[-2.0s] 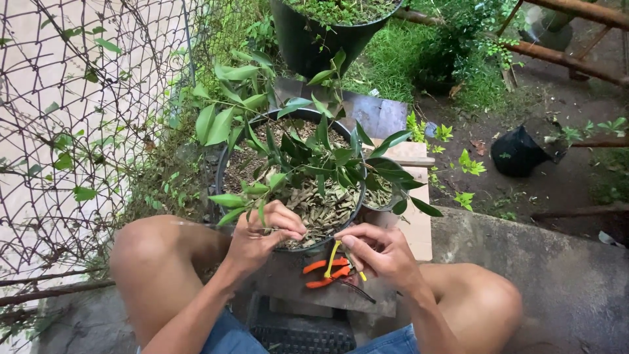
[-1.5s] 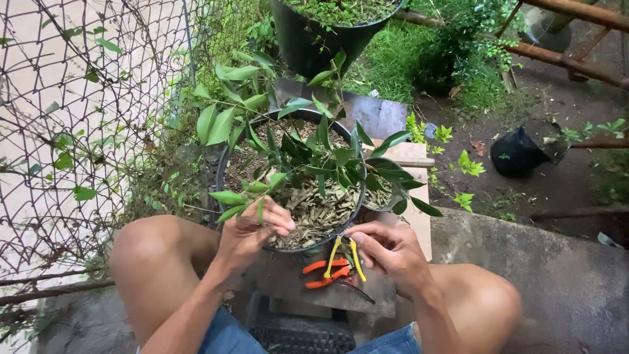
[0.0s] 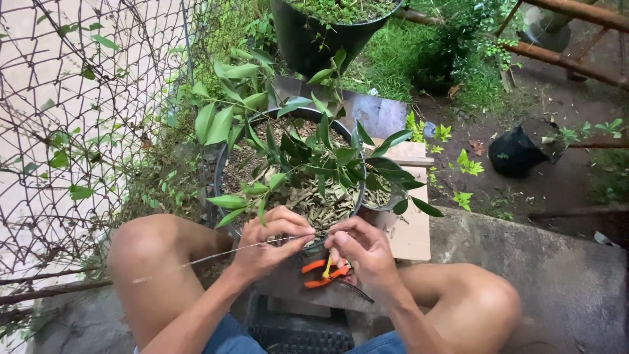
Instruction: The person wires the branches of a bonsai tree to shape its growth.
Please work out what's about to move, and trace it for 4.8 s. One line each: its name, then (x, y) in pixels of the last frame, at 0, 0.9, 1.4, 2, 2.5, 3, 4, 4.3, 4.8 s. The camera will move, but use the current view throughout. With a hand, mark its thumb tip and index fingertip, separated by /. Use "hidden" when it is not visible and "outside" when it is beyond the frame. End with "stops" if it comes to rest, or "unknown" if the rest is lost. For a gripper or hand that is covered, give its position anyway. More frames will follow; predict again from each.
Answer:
thin silver wire: (234, 251) (250, 265) (239, 264) (228, 277) (226, 261) (240, 266) (216, 246) (217, 252) (221, 249)
right hand: (340, 238)/(333, 231) (331, 241)/(320, 246) (339, 235)/(323, 246) (339, 238)/(326, 254) (337, 238)/(324, 248) (337, 238)/(330, 217) (346, 246)/(329, 240) (348, 246)/(331, 240) (352, 243)/(336, 236)

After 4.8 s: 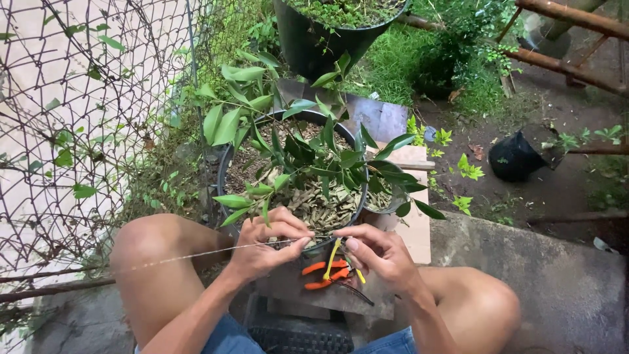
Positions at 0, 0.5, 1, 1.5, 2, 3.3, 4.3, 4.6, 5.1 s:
thin silver wire: (222, 250) (231, 260) (227, 263) (228, 261) (232, 269) (241, 263) (243, 252) (241, 248) (248, 235)
left hand: (305, 245)/(308, 240) (304, 245)/(306, 240) (310, 246)/(312, 241) (313, 255)/(319, 248) (314, 256)/(321, 249) (313, 257)/(320, 246) (305, 248)/(309, 242) (307, 246)/(312, 240) (308, 244)/(313, 236)
right hand: (353, 245)/(337, 237) (358, 239)/(345, 225) (344, 245)/(332, 235) (345, 252)/(332, 247) (348, 248)/(334, 245) (359, 236)/(349, 228) (373, 226)/(363, 217) (361, 232)/(355, 218) (334, 247)/(330, 237)

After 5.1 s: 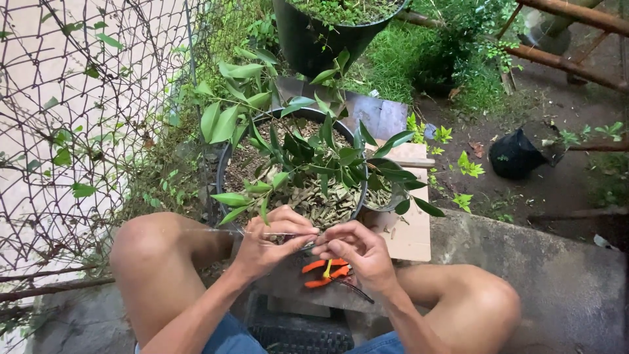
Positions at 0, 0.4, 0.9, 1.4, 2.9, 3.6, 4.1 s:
thin silver wire: (248, 233) (236, 246) (245, 249) (249, 236) (255, 257) (249, 249) (252, 242)
left hand: (308, 241)/(313, 234) (309, 247)/(315, 239) (306, 239)/(307, 234) (305, 241)/(307, 235) (317, 249)/(322, 243) (314, 249)/(320, 242) (312, 240)/(315, 233)
right hand: (334, 245)/(330, 235) (337, 241)/(333, 239) (334, 242)/(328, 220) (342, 242)/(329, 234) (340, 242)/(336, 239) (340, 244)/(333, 237) (343, 238)/(337, 228)

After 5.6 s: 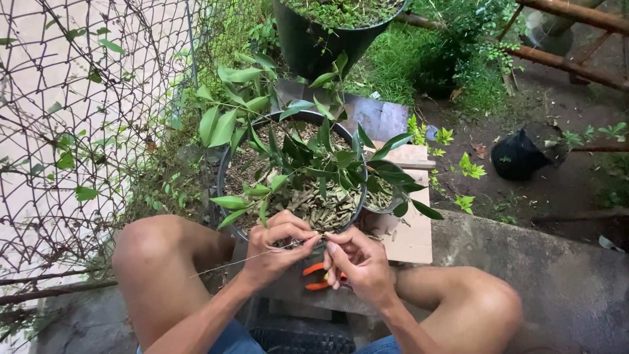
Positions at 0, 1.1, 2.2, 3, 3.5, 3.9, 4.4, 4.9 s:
thin silver wire: (255, 256) (256, 224) (251, 224) (260, 237) (259, 238) (258, 235) (258, 241) (255, 247)
right hand: (331, 250)/(326, 241) (340, 258)/(328, 248) (345, 251)/(332, 243) (345, 255)/(333, 248) (349, 244)/(338, 236) (346, 250)/(336, 243) (346, 240)/(335, 230) (343, 238)/(338, 233)

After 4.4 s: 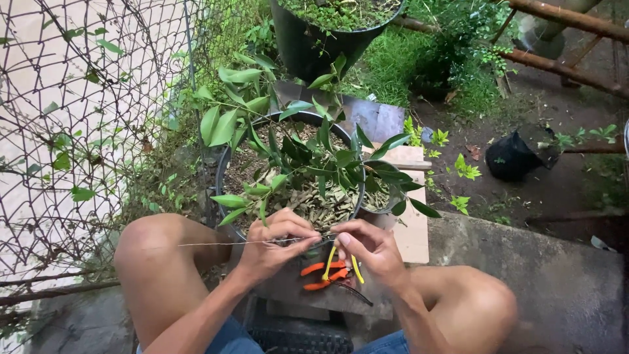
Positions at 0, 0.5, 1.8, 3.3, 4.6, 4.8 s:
thin silver wire: (258, 242) (255, 247) (249, 251) (243, 256) (251, 271) (249, 259)
right hand: (345, 241)/(334, 231) (342, 239)/(338, 234) (338, 246)/(328, 239) (330, 251)/(335, 250) (334, 250)/(337, 247) (335, 251)/(336, 245)

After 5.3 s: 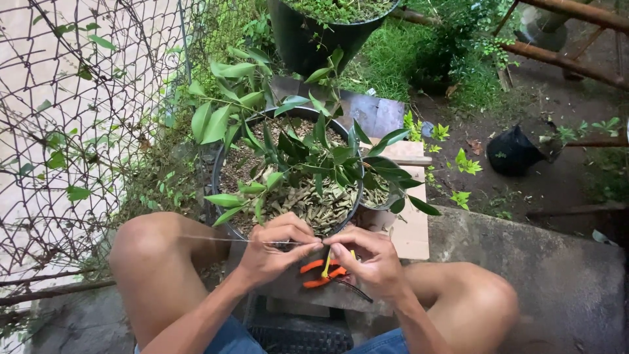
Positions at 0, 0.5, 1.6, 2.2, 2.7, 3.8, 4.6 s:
right hand: (335, 252)/(326, 246) (335, 245)/(329, 233) (344, 265)/(341, 262) (343, 262)/(338, 255) (345, 268)/(341, 265) (339, 252)/(326, 238) (340, 248)/(328, 247)

